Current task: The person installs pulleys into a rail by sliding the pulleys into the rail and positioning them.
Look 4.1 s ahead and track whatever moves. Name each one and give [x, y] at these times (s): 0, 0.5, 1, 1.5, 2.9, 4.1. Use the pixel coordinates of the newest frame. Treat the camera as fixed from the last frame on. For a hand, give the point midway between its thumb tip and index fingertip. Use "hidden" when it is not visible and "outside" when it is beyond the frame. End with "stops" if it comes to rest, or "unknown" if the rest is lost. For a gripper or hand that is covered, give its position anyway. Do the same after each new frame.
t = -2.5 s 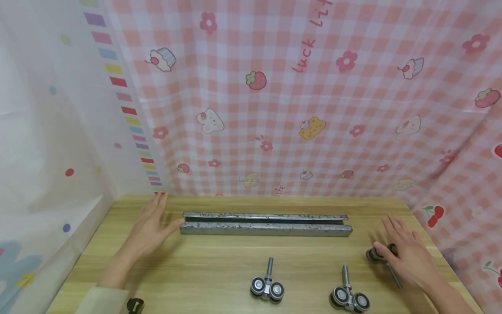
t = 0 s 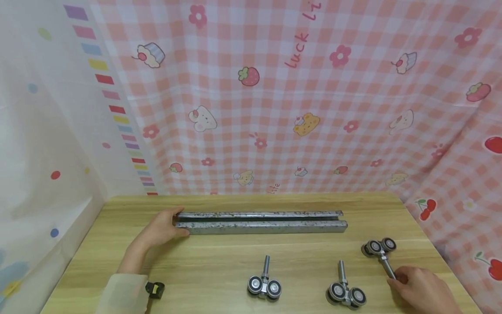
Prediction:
metal four-wheel pulley with bolt: [381, 253] [381, 252] [380, 250] [380, 247] [376, 240] [370, 236]
right hand: [382, 277] [382, 273] [384, 269] [386, 262] [386, 244] [375, 227]

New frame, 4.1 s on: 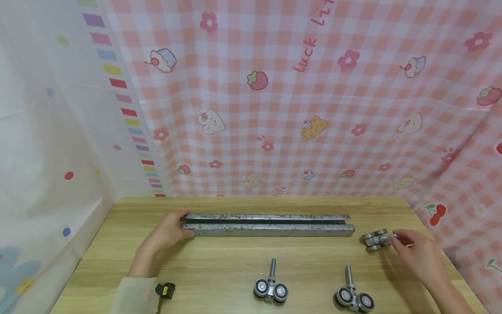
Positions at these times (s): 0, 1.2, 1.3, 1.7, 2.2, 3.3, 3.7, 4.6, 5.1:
metal four-wheel pulley with bolt: [378, 240] [375, 238] [374, 238] [374, 238] [373, 234] [366, 227] [362, 226] [356, 223] [354, 222]
right hand: [383, 232] [376, 224] [376, 224] [376, 223] [373, 220] [363, 212] [359, 212] [352, 210] [347, 211]

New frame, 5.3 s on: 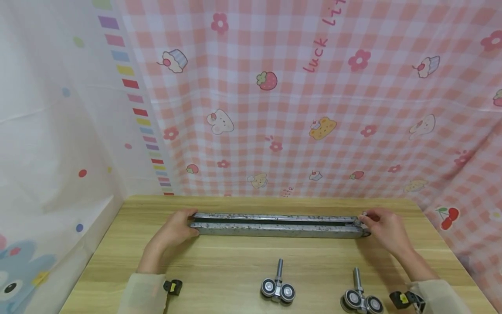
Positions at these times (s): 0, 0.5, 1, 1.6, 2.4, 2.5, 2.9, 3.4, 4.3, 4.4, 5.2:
metal four-wheel pulley with bolt: [360, 223] [355, 222] [349, 221] [341, 221] [331, 221] [329, 221] [325, 221] [319, 220] [309, 220] [309, 221] [299, 220]
right hand: [354, 214] [349, 213] [344, 212] [337, 212] [326, 212] [325, 212] [320, 213] [316, 213] [305, 213] [304, 213] [295, 214]

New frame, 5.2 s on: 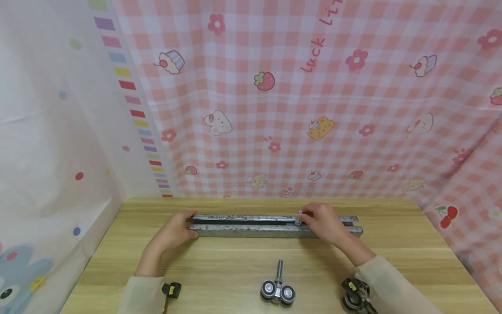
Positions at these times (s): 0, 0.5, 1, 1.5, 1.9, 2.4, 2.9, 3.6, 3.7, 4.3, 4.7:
metal four-wheel pulley with bolt: [298, 221] [291, 221] [286, 221] [278, 221] [273, 221] [267, 221] [260, 221] [250, 221] [249, 220] [241, 221] [235, 220]
right hand: [294, 214] [287, 214] [282, 216] [277, 216] [271, 215] [264, 214] [258, 215] [248, 215] [246, 214] [239, 214] [233, 214]

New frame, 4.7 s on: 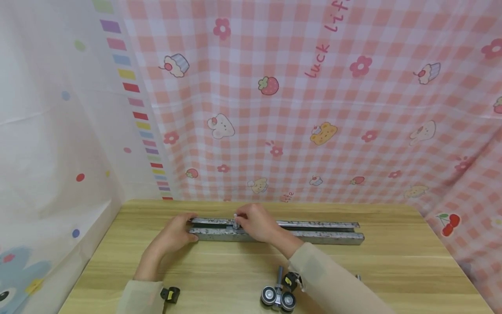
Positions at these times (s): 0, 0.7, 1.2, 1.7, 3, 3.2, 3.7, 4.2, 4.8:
metal four-wheel pulley with bolt: [235, 224] [227, 224] [222, 223] stops
right hand: [234, 217] [226, 218] [221, 218] [218, 217] [257, 214] [273, 212] [310, 219] [340, 229] [350, 253]

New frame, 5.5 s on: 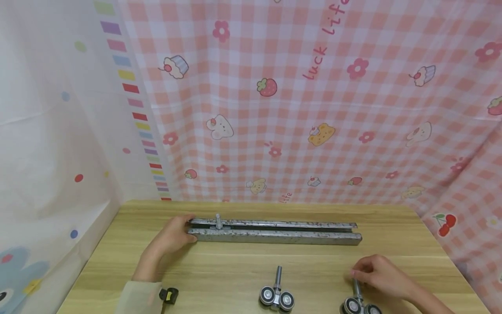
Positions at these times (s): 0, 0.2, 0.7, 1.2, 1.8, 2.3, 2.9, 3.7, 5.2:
metal four-wheel pulley with bolt: [359, 303] [359, 302] [360, 301] [361, 303] [364, 304] [364, 303] [364, 296] [368, 280] [385, 265]
right hand: [344, 270] [343, 271] [345, 274] [347, 273] [353, 270] [357, 269] [360, 268] [363, 262] [380, 247]

